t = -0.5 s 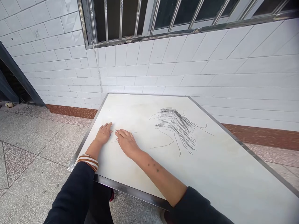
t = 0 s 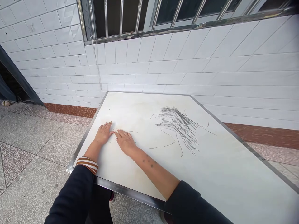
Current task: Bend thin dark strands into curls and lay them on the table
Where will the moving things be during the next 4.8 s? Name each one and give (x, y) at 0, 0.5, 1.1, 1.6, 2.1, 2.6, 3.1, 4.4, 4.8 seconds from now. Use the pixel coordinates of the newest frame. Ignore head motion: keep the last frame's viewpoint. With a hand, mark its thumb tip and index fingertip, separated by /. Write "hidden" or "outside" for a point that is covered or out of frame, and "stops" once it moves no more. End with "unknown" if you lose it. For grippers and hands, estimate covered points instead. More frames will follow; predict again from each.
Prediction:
thin dark wire strand: (174, 142) (174, 142) (174, 142) (174, 142) (169, 142) (160, 163) (146, 171) outside outside
left hand: (114, 131)/(112, 122) (113, 132)/(112, 123) (107, 126)/(107, 118) (95, 130)/(88, 124) (94, 151)/(89, 141) (94, 150)/(92, 142) (128, 174)/(133, 161) outside/(177, 220) outside
right hand: (117, 138)/(115, 133) (116, 138)/(114, 131) (119, 135)/(115, 130) (133, 184)/(124, 178) (158, 149)/(152, 143) (161, 165)/(154, 162) (155, 173)/(152, 176) outside outside

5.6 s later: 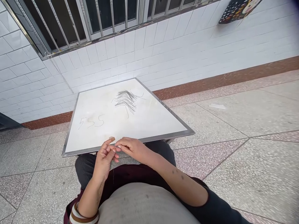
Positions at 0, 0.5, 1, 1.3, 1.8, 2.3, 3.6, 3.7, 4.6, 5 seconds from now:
thin dark wire strand: (114, 162) (116, 161) (117, 160) (117, 159) (111, 141) (110, 144) stops
left hand: (116, 147)/(114, 138) (116, 147)/(114, 136) (118, 146)/(116, 135) (117, 143)/(114, 133) (110, 140)/(106, 132) (110, 142)/(105, 133) (111, 143)/(103, 132) (111, 144)/(104, 132) (110, 145)/(105, 134) (110, 147)/(106, 134)
right hand: (120, 145)/(115, 148) (120, 144)/(118, 149) (121, 144)/(118, 149) (121, 140)/(119, 141) (114, 154)/(113, 156) (114, 154)/(113, 155) (115, 153)/(114, 156) (115, 153)/(115, 157) (114, 153)/(112, 156) (114, 153)/(111, 156)

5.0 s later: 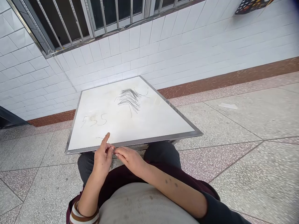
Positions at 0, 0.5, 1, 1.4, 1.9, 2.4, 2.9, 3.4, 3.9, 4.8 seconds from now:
thin dark wire strand: (111, 146) (110, 142) (110, 144) (114, 151) (115, 149) (112, 145) (112, 143) (112, 144) (112, 143) (110, 140)
left hand: (113, 146)/(109, 134) (111, 146)/(103, 133) (109, 147)/(105, 133) (113, 152)/(114, 136) (114, 152)/(114, 136) (115, 149)/(106, 133) (114, 145)/(102, 132) (115, 144)/(104, 132) (113, 144)/(105, 132) (111, 141)/(101, 131)
right hand: (117, 153)/(114, 156) (117, 153)/(115, 155) (116, 154)/(113, 155) (120, 154)/(121, 159) (122, 152)/(122, 155) (125, 147)/(121, 150) (124, 143)/(121, 146) (122, 140)/(120, 146) (120, 145)/(120, 148) (121, 143)/(119, 152)

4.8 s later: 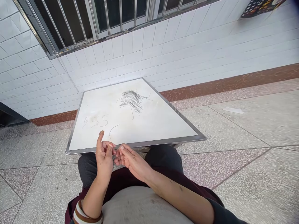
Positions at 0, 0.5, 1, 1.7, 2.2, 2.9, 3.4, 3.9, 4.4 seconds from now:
thin dark wire strand: (111, 141) (113, 144) (119, 151) (119, 148) (123, 155) (117, 153) (114, 153) (113, 150) (118, 152)
left hand: (112, 142)/(103, 131) (114, 145)/(105, 134) (122, 151)/(112, 137) (120, 154)/(115, 138) (121, 149)/(115, 136) (114, 147)/(107, 136) (112, 148)/(106, 137) (113, 149)/(105, 136) (117, 152)/(110, 137)
right hand: (122, 145)/(120, 154) (124, 143)/(123, 142) (121, 139)/(120, 142) (122, 143)/(118, 145) (123, 145)/(118, 148) (121, 156)/(119, 156) (116, 160)/(116, 161) (118, 157)/(118, 160) (121, 157)/(121, 160)

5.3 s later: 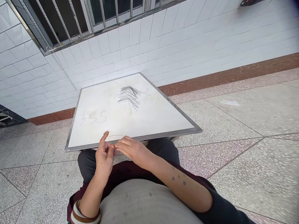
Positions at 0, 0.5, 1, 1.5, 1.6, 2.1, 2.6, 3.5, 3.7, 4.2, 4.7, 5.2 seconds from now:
left hand: (113, 144)/(107, 133) (116, 146)/(111, 132) (115, 143)/(107, 131) (116, 143)/(107, 130) (115, 142)/(101, 130) (115, 143)/(105, 130) (115, 143)/(103, 130) (105, 141)/(93, 131) (114, 148)/(105, 134) (116, 143)/(107, 133) (116, 144)/(106, 132) (116, 145)/(104, 132)
right hand: (118, 149)/(117, 151) (120, 147)/(119, 150) (121, 141)/(122, 144) (120, 142)/(120, 144) (119, 141)/(120, 139) (119, 141)/(118, 145) (121, 142)/(119, 143) (121, 140)/(119, 139) (121, 140)/(119, 139) (120, 144)/(118, 144) (120, 141)/(121, 148) (120, 147)/(120, 151)

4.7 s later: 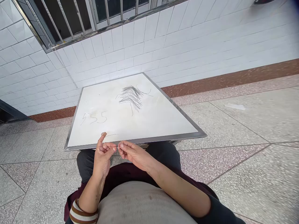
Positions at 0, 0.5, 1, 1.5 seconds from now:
right hand: (120, 143)/(121, 151) (119, 150)/(120, 153) stops

